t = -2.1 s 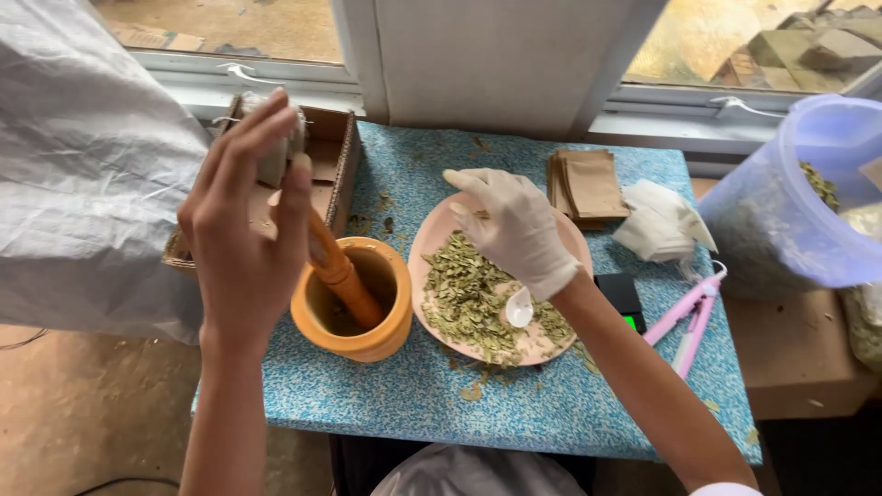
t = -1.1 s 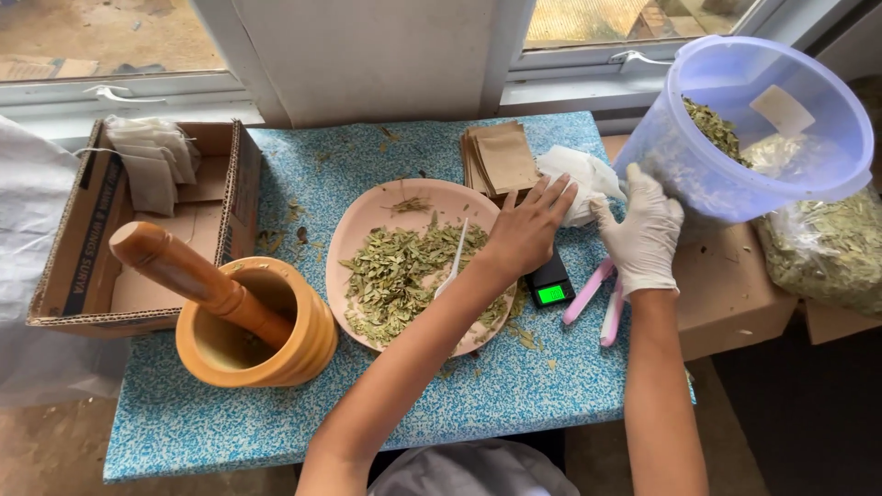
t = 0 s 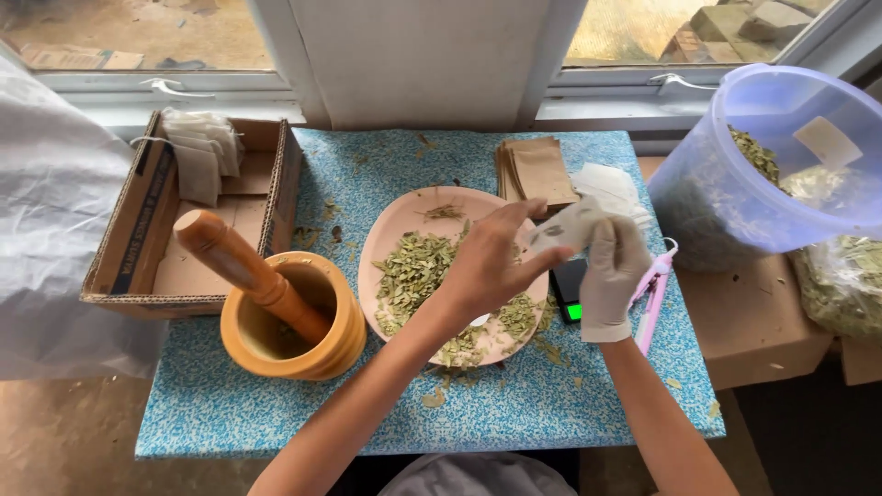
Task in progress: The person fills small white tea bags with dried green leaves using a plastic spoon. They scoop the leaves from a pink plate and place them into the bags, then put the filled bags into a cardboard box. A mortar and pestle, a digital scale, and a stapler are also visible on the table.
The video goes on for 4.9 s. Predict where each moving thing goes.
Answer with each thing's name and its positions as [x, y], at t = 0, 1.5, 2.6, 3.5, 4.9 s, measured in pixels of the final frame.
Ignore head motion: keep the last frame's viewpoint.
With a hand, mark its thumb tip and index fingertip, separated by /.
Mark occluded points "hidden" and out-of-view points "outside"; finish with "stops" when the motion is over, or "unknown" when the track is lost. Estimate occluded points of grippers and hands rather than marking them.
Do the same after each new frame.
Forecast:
small white tea bag: [568, 229] [485, 254] [472, 251] [477, 257] [469, 260]
left hand: [569, 255]/[546, 202] [471, 252]/[470, 251] [467, 253]/[459, 259] [492, 283]/[479, 238] [458, 235]/[459, 239]
right hand: [605, 221]/[593, 224] [499, 252]/[492, 255] [491, 249]/[485, 241] [490, 251]/[491, 245] [472, 267]/[476, 256]

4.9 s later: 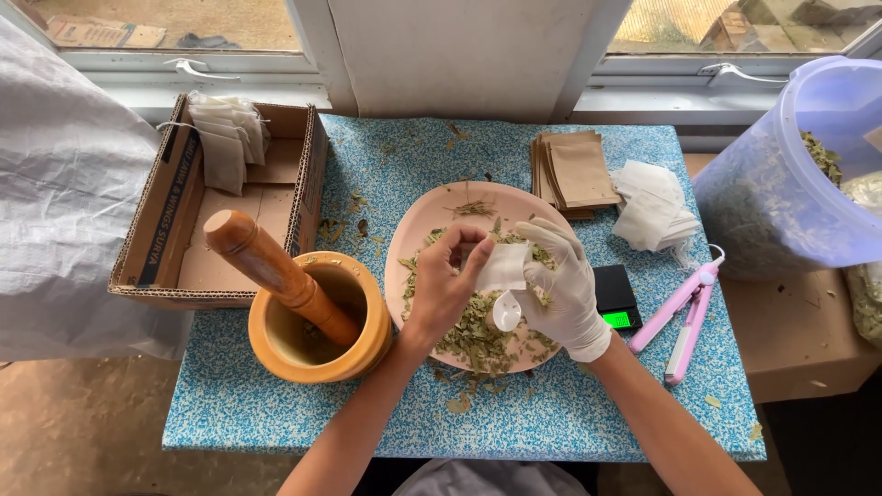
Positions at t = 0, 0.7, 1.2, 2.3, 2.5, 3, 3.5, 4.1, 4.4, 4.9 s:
small white tea bag: [503, 267] [510, 289] [512, 285] [510, 275] [506, 270] [509, 263] [519, 255] [499, 276] stops
left hand: [492, 239]/[492, 243] [540, 321]/[535, 268] [535, 313]/[531, 259] [518, 288]/[523, 254] [512, 280]/[515, 253] [504, 272]/[507, 252] [507, 272]/[501, 250] [522, 299]/[513, 227] [514, 296]/[510, 231] [507, 282]/[506, 249]
right hand: [506, 275]/[511, 263] [531, 294]/[538, 292] [540, 277]/[537, 290] [533, 254]/[528, 273] [534, 258]/[526, 272] [534, 257]/[512, 260] [552, 248]/[537, 259] [528, 267]/[518, 280] [528, 257]/[520, 272] [528, 255]/[518, 267]

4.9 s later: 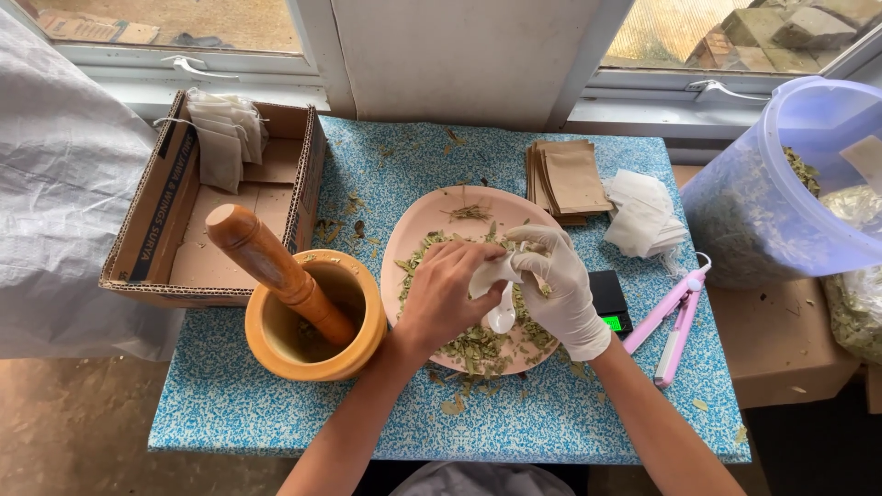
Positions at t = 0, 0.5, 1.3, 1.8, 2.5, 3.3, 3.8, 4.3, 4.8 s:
small white tea bag: [492, 273] [474, 247] [459, 237] [456, 235] [454, 235] [452, 234] [454, 235] [458, 237] [479, 255]
white plastic spoon: [506, 296] [506, 296] [494, 289] [487, 278] [511, 241] [510, 242] [490, 271] [513, 253] [565, 234]
left hand: [503, 284]/[502, 252] [483, 258]/[473, 236] [476, 249]/[453, 218] [473, 245]/[452, 219] [470, 243]/[450, 217] [465, 241]/[451, 216] [467, 242]/[453, 219] [469, 248]/[458, 221] [484, 270]/[477, 239]
right hand: [524, 258]/[513, 269] [527, 255]/[517, 241] [514, 266]/[508, 262] [517, 261]/[518, 255] [535, 235]/[533, 230] [569, 224]/[545, 222] [523, 252]/[508, 257] [569, 230]/[550, 234] [626, 224]/[609, 221]

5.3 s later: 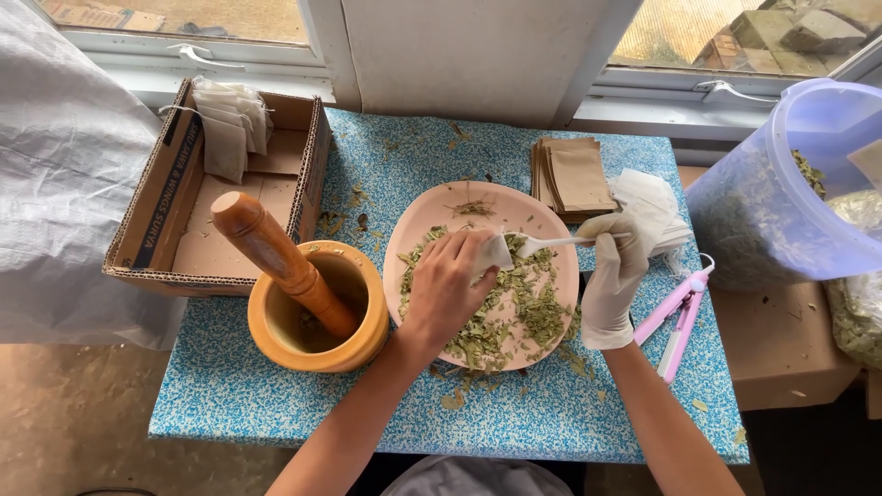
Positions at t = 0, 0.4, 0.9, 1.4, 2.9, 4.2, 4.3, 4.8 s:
small white tea bag: [492, 254] [491, 261] [496, 269] [497, 272] [481, 253] [456, 236] [456, 237] [448, 228]
white plastic spoon: [558, 242] [546, 257] [545, 262] [545, 268] [538, 254] [493, 281] [503, 272] [498, 245]
left hand: [494, 271]/[490, 241] [498, 277]/[495, 244] [503, 281]/[505, 251] [506, 284]/[509, 248] [494, 264]/[493, 231] [469, 247]/[458, 214] [469, 246]/[457, 214] [465, 235]/[444, 205]
right hand: [602, 233]/[579, 235] [578, 249]/[558, 253] [572, 251]/[556, 255] [561, 264]/[547, 264] [578, 260]/[567, 254] [508, 260]/[498, 262] [523, 247]/[513, 253] [531, 239]/[520, 238]

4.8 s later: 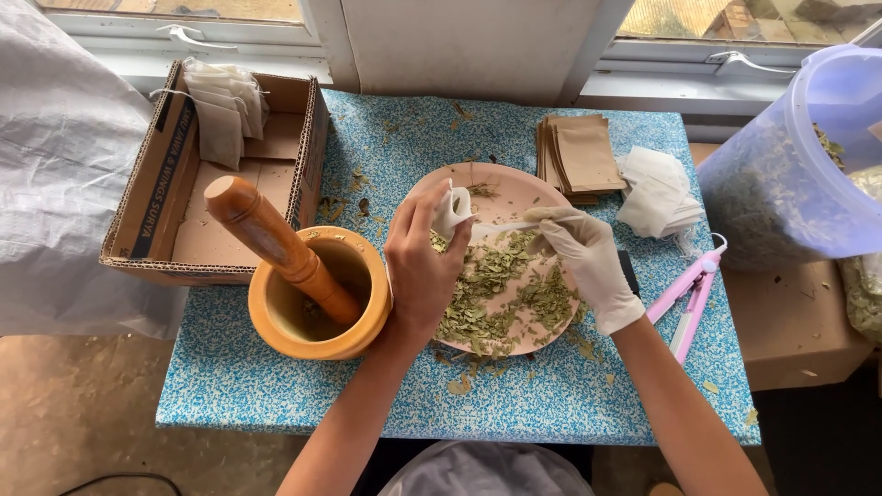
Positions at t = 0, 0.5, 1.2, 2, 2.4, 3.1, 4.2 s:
white plastic spoon: [504, 227] [519, 249] [506, 258] [496, 280] [496, 268] [477, 246] [502, 249]
right hand: [538, 220]/[527, 220] [541, 229]/[527, 232] [526, 235]/[514, 237] [514, 249]/[505, 252] [507, 250]/[499, 248] [507, 243]/[493, 241] [533, 237]/[518, 236]

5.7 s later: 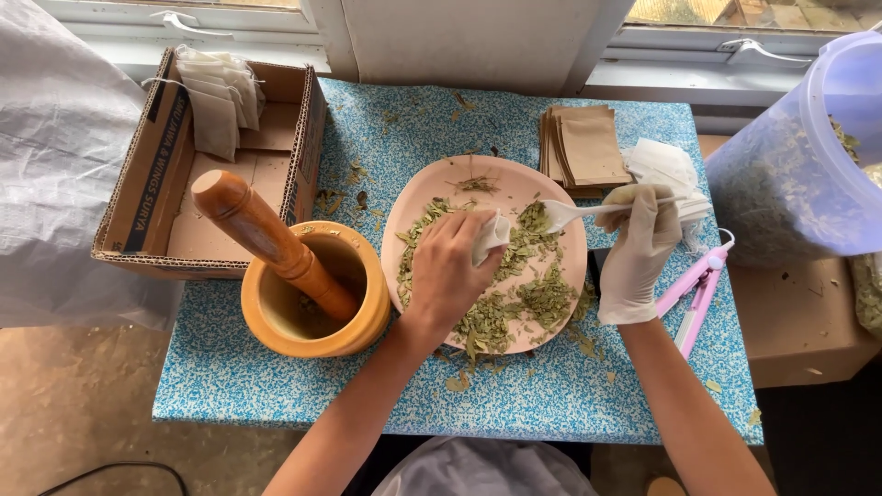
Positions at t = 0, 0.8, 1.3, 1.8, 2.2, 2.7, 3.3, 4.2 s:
small white tea bag: [491, 236] [486, 234] [450, 200] [456, 201] [455, 203] [460, 203] [463, 204] [477, 224]
white plastic spoon: [594, 209] [549, 231] [493, 262] [545, 233] [526, 237] [502, 255] [515, 225] [586, 203]
left hand: [500, 252]/[492, 220] [499, 247]/[492, 216] [470, 208]/[441, 178] [474, 210]/[447, 183] [474, 210]/[447, 184] [480, 212]/[455, 184] [479, 212]/[457, 185] [494, 235]/[478, 205]
right hand: [649, 188]/[611, 203] [582, 256]/[567, 234] [522, 241]/[507, 238] [584, 206]/[560, 199] [559, 209]/[536, 209] [519, 229]/[508, 238] [533, 221]/[522, 217] [645, 187]/[611, 197]

